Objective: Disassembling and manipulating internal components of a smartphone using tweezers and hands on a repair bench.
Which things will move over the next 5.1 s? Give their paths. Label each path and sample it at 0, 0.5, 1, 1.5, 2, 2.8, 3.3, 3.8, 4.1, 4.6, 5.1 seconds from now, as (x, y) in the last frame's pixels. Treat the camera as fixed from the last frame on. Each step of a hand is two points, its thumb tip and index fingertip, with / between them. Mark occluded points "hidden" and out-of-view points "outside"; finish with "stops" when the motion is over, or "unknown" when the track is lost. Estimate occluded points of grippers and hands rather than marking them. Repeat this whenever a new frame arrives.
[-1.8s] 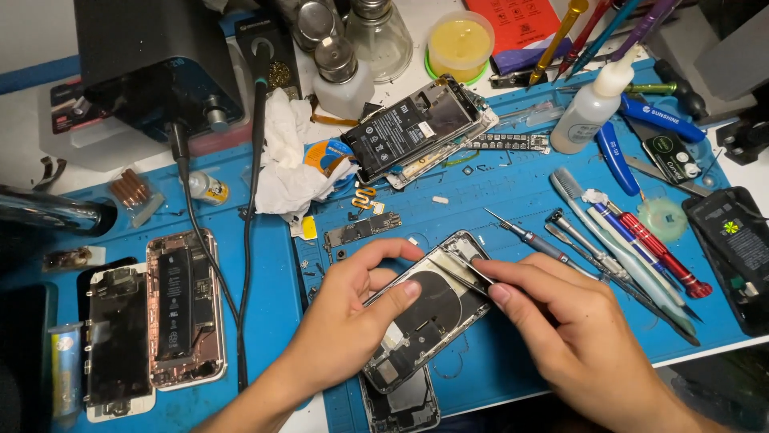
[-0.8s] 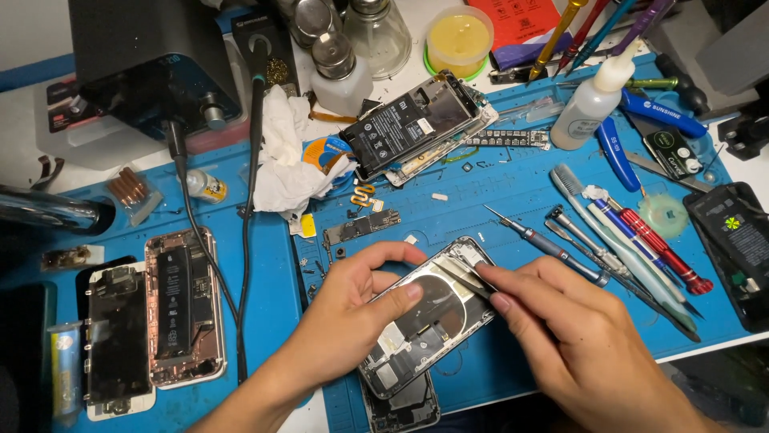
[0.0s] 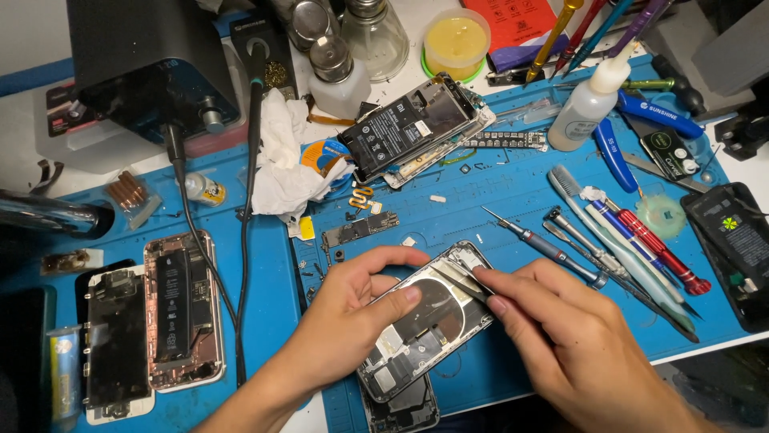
opened phone housing with round charging coil: (424, 320) (424, 320) (423, 315) (424, 308) (427, 300) (432, 305) (433, 307) (431, 311) (433, 316) stops
left hand: (419, 291)/(429, 263) (419, 289)/(429, 262) (416, 284)/(426, 255) (413, 278)/(420, 251) (413, 278)/(417, 246) (417, 281)/(419, 253) (421, 284)/(422, 254) (421, 284)/(424, 256) (424, 291)/(430, 262) stops
right hand: (496, 308)/(476, 269) (497, 308)/(476, 269) (483, 311)/(476, 274) (475, 306)/(486, 293) (478, 293)/(483, 285) (485, 324)/(475, 275) (493, 309)/(477, 273) (492, 308)/(475, 280) (505, 323)/(474, 284) (509, 324)/(470, 289) (504, 320)/(469, 288)

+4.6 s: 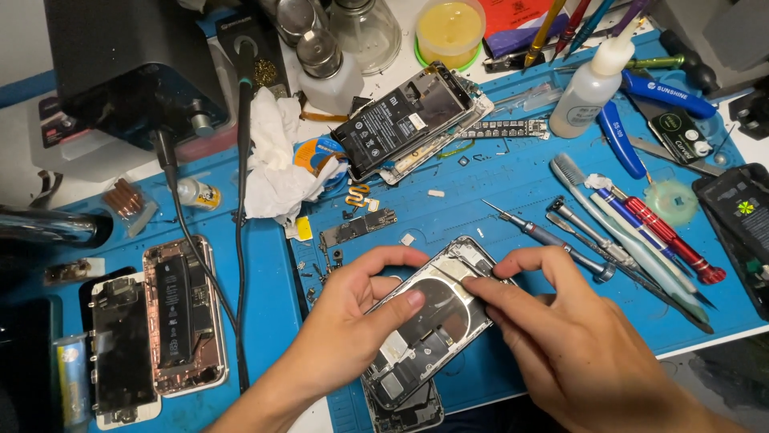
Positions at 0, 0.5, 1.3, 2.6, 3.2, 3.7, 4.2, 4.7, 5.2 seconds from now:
opened phone housing with round charging coil: (431, 321) (432, 321) (428, 318) (435, 321) (434, 322) (432, 323) (432, 341) (430, 339) (420, 332)
metal tweezers: (469, 278) (469, 278) (464, 276) (491, 296) (489, 294) (478, 289) (499, 202) (394, 295) (394, 299)
left hand: (422, 293)/(430, 264) (421, 293)/(429, 263) (418, 292)/(426, 260) (422, 294)/(428, 266) (420, 293)/(428, 265) (414, 279)/(424, 273) (414, 308)/(427, 294) (419, 308)/(412, 302) (417, 304)/(414, 297)
right hand: (511, 322)/(470, 287) (506, 318)/(468, 286) (497, 312)/(461, 281) (512, 342)/(470, 282) (501, 335)/(463, 281) (502, 336)/(460, 284) (450, 249)/(501, 241) (433, 288)/(444, 285) (441, 287)/(433, 291)

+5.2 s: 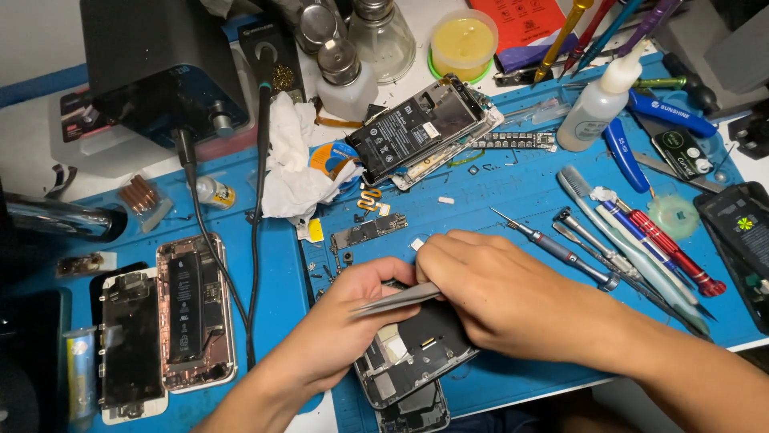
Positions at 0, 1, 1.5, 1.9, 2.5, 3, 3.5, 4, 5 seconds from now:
opened phone housing with round charging coil: (430, 332) (369, 231) (379, 235) (437, 329) (437, 341) stops
metal tweezers: (406, 298) (464, 310) (461, 288) (595, 269) (508, 310) (502, 312) (502, 310) (501, 310) (496, 314)
left hand: (428, 304)/(424, 298) (337, 231)/(334, 197) (346, 235)/(344, 201) (416, 302)/(439, 269) (422, 309)/(453, 280) (423, 311)/(454, 280) (423, 309)/(454, 280) (422, 309)/(453, 280) (421, 310)/(450, 286)
right hand: (453, 288)/(445, 291) (464, 326)/(487, 324) (482, 299)/(476, 303) (504, 278)/(559, 289) (532, 341)/(514, 310) (520, 336)/(510, 309) (523, 336)/(513, 309) (520, 334)/(511, 307) (514, 336)/(508, 308)

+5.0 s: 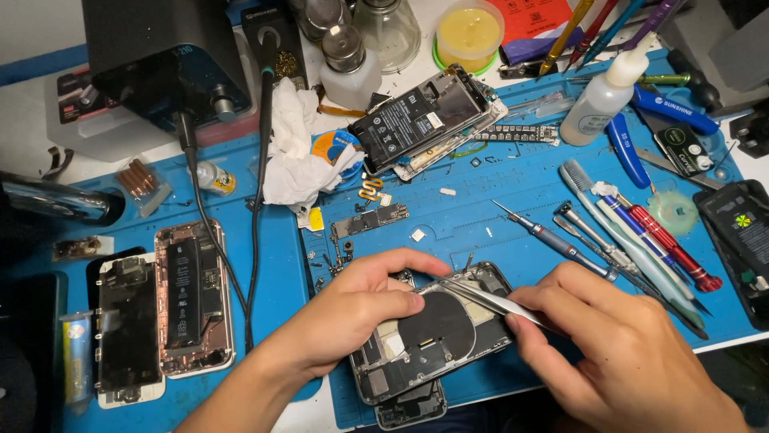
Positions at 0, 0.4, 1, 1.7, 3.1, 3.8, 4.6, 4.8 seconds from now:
opened phone housing with round charging coil: (435, 332) (435, 332) (436, 332) (435, 332) (439, 313) stops
metal tweezers: (497, 303) (498, 302) (500, 304) (503, 302) (547, 261) (510, 277) (510, 275) (506, 284)
left hand: (422, 299)/(451, 275) (420, 299)/(451, 273) (422, 299)/(454, 273) (420, 298)/(453, 272) (420, 284)/(449, 259) (418, 284)/(449, 246) (420, 291)/(454, 255) (419, 289)/(454, 253)
right hand: (515, 325)/(509, 298) (516, 327)/(510, 296) (520, 330)/(514, 302) (521, 329)/(516, 304) (546, 279)/(543, 309) (529, 310)/(517, 263) (530, 310)/(523, 261) (529, 312)/(522, 268)

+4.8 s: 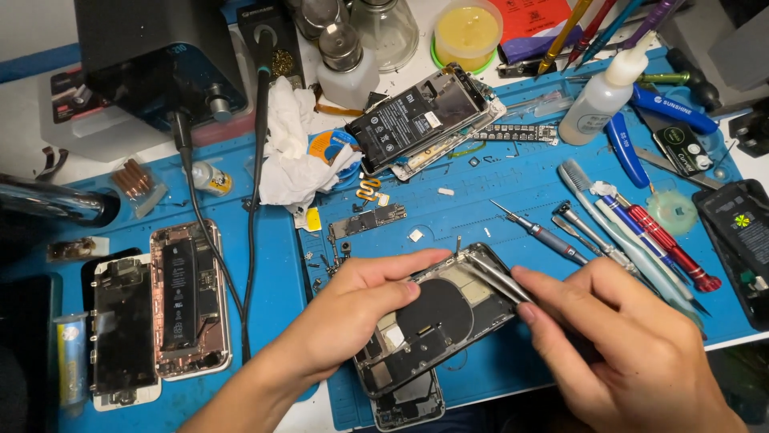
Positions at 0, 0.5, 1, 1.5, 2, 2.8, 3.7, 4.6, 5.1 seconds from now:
metal tweezers: (506, 285) (492, 280) (489, 271) (497, 279) (491, 276) (482, 273) stops
right hand: (528, 313)/(522, 269) (518, 314)/(500, 277) (522, 313)/(496, 279) (543, 329)/(513, 293) (523, 331)/(495, 288) (510, 308)/(481, 272) (515, 323)/(485, 275) stops

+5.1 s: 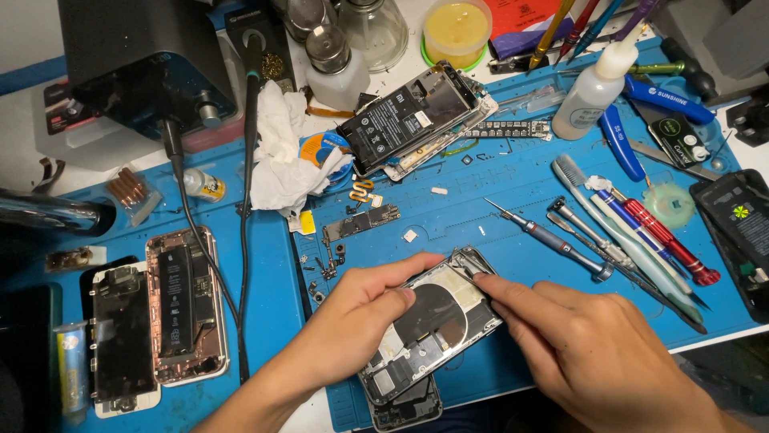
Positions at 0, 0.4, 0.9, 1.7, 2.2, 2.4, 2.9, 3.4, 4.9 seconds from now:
opened phone housing with round charging coil: (430, 325) (430, 324) (429, 325) (430, 341) (429, 340) (429, 342) (434, 349) (437, 350) (428, 328)
metal tweezers: (476, 275) (474, 274) (474, 275) (436, 296) (440, 297) (433, 298) (437, 332) (441, 301) (502, 287)
left hand: (408, 289)/(442, 256) (407, 288)/(443, 255) (409, 288)/(443, 257) (429, 307)/(454, 298) (417, 305)/(448, 294) (422, 306)/(453, 300) (421, 316)/(449, 325) (416, 320)/(455, 311) (412, 298)/(442, 270)
right hand: (509, 321)/(478, 276) (507, 318)/(476, 275) (509, 318)/(475, 275) (453, 288)/(456, 285) (466, 281)/(455, 283) (448, 286)/(452, 280) (443, 310)/(463, 297) (460, 291)/(457, 289) (513, 326)/(476, 287)

